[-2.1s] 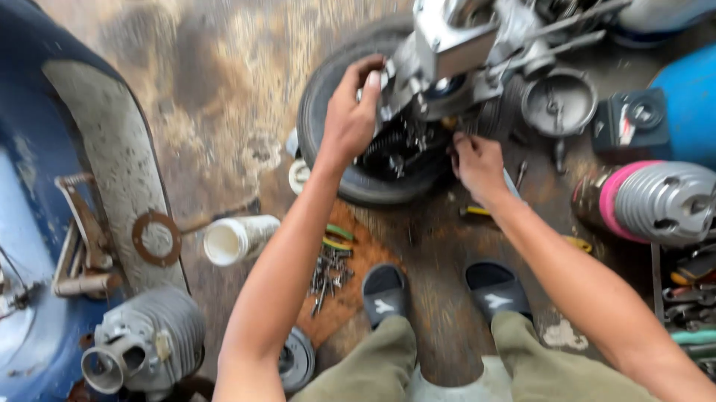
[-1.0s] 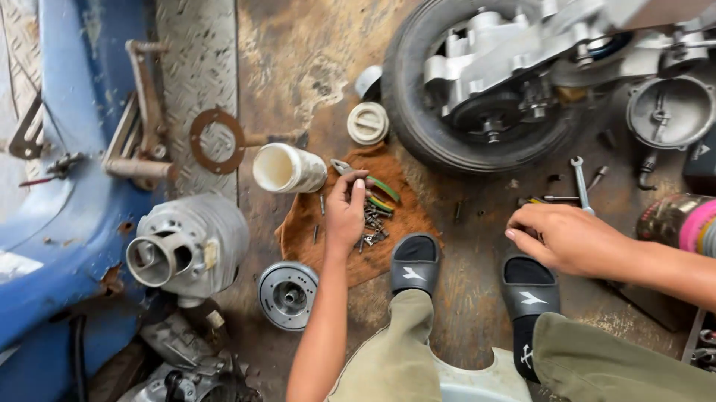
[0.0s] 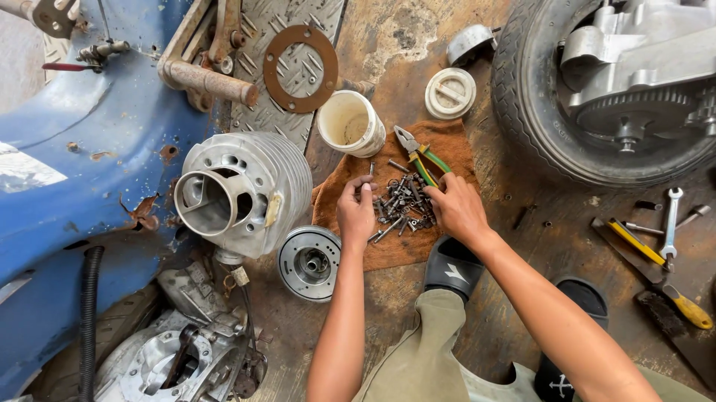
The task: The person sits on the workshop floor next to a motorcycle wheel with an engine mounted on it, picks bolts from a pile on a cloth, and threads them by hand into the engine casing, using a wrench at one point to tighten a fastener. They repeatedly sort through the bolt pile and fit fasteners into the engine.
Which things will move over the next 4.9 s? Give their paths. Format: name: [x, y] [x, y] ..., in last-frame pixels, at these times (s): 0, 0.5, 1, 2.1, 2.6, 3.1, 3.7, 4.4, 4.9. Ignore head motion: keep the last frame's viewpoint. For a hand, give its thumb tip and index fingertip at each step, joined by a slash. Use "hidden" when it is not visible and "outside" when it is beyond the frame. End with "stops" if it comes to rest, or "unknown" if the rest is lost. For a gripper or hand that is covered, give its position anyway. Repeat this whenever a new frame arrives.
threaded metal stud bolt: hidden [443, 184] [468, 197] [490, 222] [501, 231] [505, 223] [512, 236] [491, 217] [452, 213]
left hand: [367, 188]/[372, 178] [409, 197]/[413, 179] [460, 202]/[462, 194] [490, 233]/[463, 205] [518, 242]/[508, 228] [494, 227]/[498, 216] [500, 230]/[503, 226] [481, 217]/[490, 213] [445, 212]/[452, 211]
right hand: [434, 199]/[429, 190] [455, 186]/[459, 173] [480, 202]/[477, 190] [516, 222]/[504, 212] [510, 225]/[502, 216] [515, 237]/[535, 212] [521, 253]/[537, 231] [498, 234]/[490, 214] [466, 216]/[452, 223]

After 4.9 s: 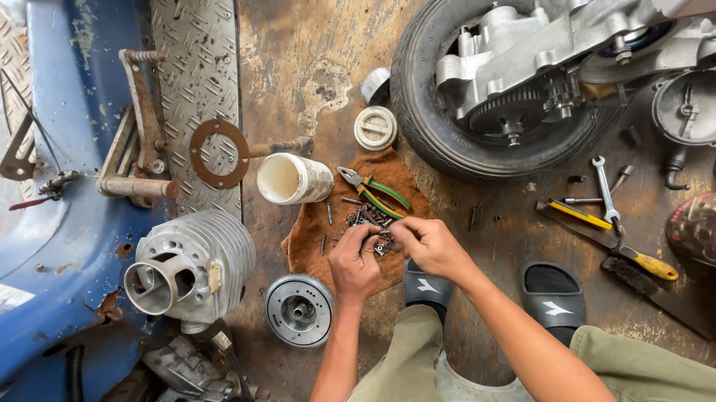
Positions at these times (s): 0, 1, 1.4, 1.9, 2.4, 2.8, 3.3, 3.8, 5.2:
threaded metal stud bolt: [383, 231] [383, 234] [396, 235] [402, 221] [404, 224] [398, 230] [396, 236] [396, 243] [545, 218]
left hand: [374, 232]/[380, 229] [373, 232]/[378, 229] [400, 237]/[397, 230] [393, 216]/[404, 226] [394, 213]/[410, 232] [389, 220]/[399, 231] [380, 228]/[395, 246] [379, 234]/[398, 250] [557, 223]/[565, 207]
right hand: [395, 230]/[388, 239] [385, 234]/[389, 226] [403, 229]/[413, 241] [403, 213]/[419, 223] [410, 224]/[400, 218] [404, 236]/[402, 225] [398, 249]/[395, 232] [400, 254]/[403, 240] [534, 232]/[536, 211]

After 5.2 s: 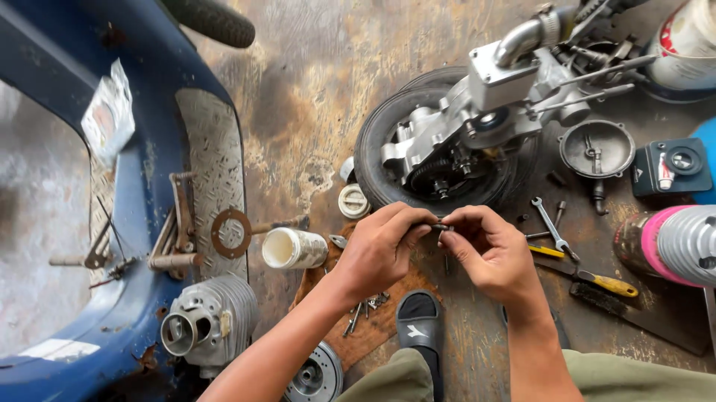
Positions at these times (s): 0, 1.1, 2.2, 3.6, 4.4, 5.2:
threaded metal stud bolt: [437, 226] [447, 230] [451, 229] [401, 220] [409, 223] [441, 259]
small silver hex nut: hidden hidden hidden hidden [453, 231] [463, 249]
left hand: [429, 225]/[435, 214] [430, 226]/[441, 223] [428, 231]/[437, 221] [396, 218]/[399, 220] [401, 222]/[407, 222] [434, 257]/[438, 255]
right hand: [443, 239]/[443, 222] [450, 242]/[447, 231] [457, 248]/[468, 229] [467, 255]/[476, 248] [453, 241]/[455, 225] [466, 264]/[468, 248]

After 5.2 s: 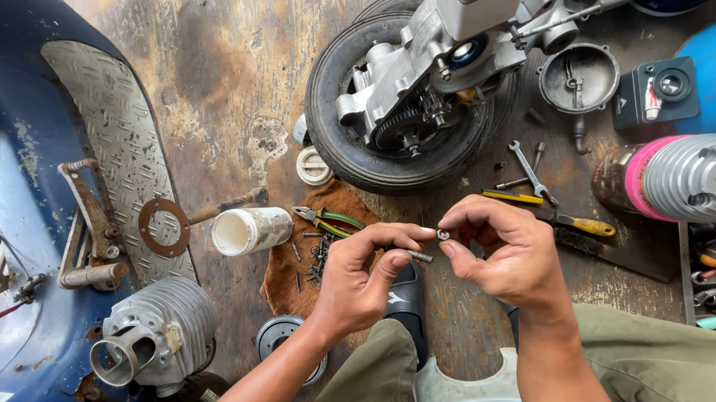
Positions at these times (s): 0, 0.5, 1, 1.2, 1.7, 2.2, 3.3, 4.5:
threaded metal stud bolt: [418, 256] [420, 252] [421, 240] [424, 239] [423, 237] [421, 237] [429, 242] [419, 237]
small silver hex nut: [443, 234] [440, 235] [438, 242] [437, 241] [435, 238] [429, 236] [439, 241] hidden
left hand: [409, 254]/[413, 250] [410, 252]/[414, 246] [410, 246]/[412, 232] [411, 244]/[415, 231] [408, 243]/[409, 232] [417, 238]/[414, 231] [424, 241]/[423, 234] [417, 237]/[417, 233]
right hand: [449, 252]/[448, 233] [446, 253]/[447, 233] [446, 261]/[446, 240] [441, 256]/[442, 238] [437, 256]/[440, 237] [438, 235]/[430, 239] [447, 226]/[428, 249] [429, 240]/[422, 248]

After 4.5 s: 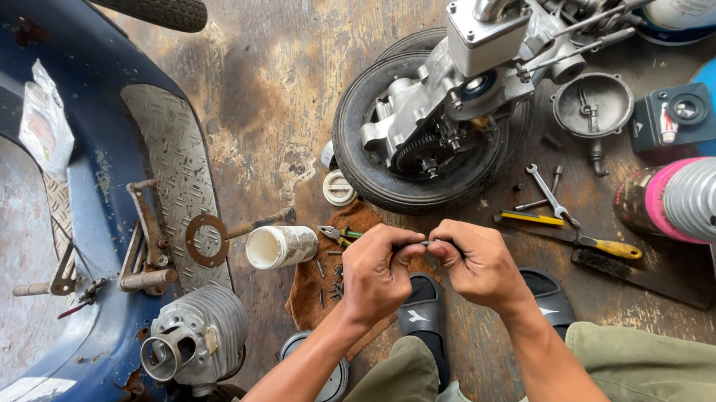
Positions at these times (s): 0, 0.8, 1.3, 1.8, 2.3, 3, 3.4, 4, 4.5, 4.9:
threaded metal stud bolt: [425, 242] [428, 240] [412, 225] [427, 217] [438, 226] [428, 226] [426, 225] [425, 230] [409, 225] [411, 223]
small silver hex nut: hidden hidden [419, 224] hidden hidden [435, 223] [432, 225] [432, 232] [439, 233] [447, 234]
left hand: [423, 241]/[423, 239] [431, 240]/[418, 237] [405, 224]/[401, 234] [419, 214]/[413, 225] [429, 222]/[423, 235] [417, 224]/[418, 248] [414, 223]/[415, 247] [414, 229]/[414, 251] [399, 223]/[402, 245] [403, 225]/[398, 244]
right hand: [434, 244]/[429, 253] [440, 227]/[440, 263] [413, 230]/[409, 221] [435, 222]/[430, 215] [446, 216]/[446, 231] [435, 231]/[431, 215] [436, 225]/[428, 221] [438, 233]/[430, 228] [453, 226]/[461, 213] [443, 227]/[446, 217]

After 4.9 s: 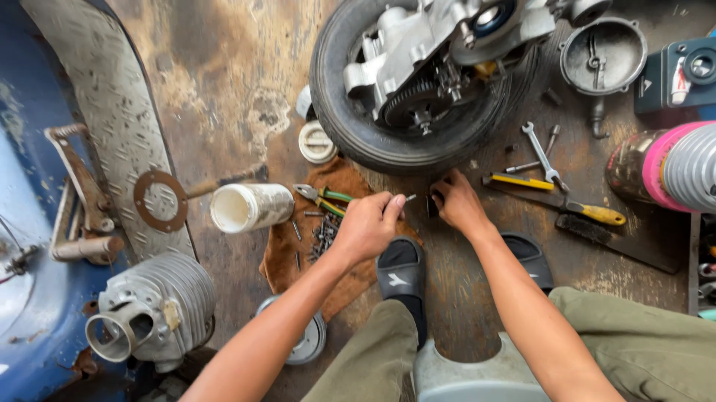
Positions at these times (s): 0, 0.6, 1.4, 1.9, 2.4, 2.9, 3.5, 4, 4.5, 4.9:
threaded metal stud bolt: [408, 199] [435, 210] [465, 231] [463, 221] [466, 219] [463, 195] [435, 136] [436, 132] [444, 137] [447, 140]
small silver hex nut: [453, 214] [476, 220] [488, 235] [482, 228] [486, 223] [486, 180] [501, 117] [499, 110] stops
left hand: [400, 200]/[392, 221] [417, 215]/[440, 233] [446, 235]/[470, 238] [443, 224]/[466, 232] [447, 220]/[469, 230] [447, 196]/[471, 209] [423, 136]/[439, 148] [422, 135]/[439, 145] [431, 138]/[447, 149] [433, 142]/[450, 152]
right hand: [431, 198]/[435, 188] [479, 226]/[479, 207] [487, 257]/[498, 228] [469, 250]/[486, 225] [476, 250]/[488, 214] [490, 198]/[497, 180] [502, 125]/[508, 117] [497, 119]/[505, 112] stops

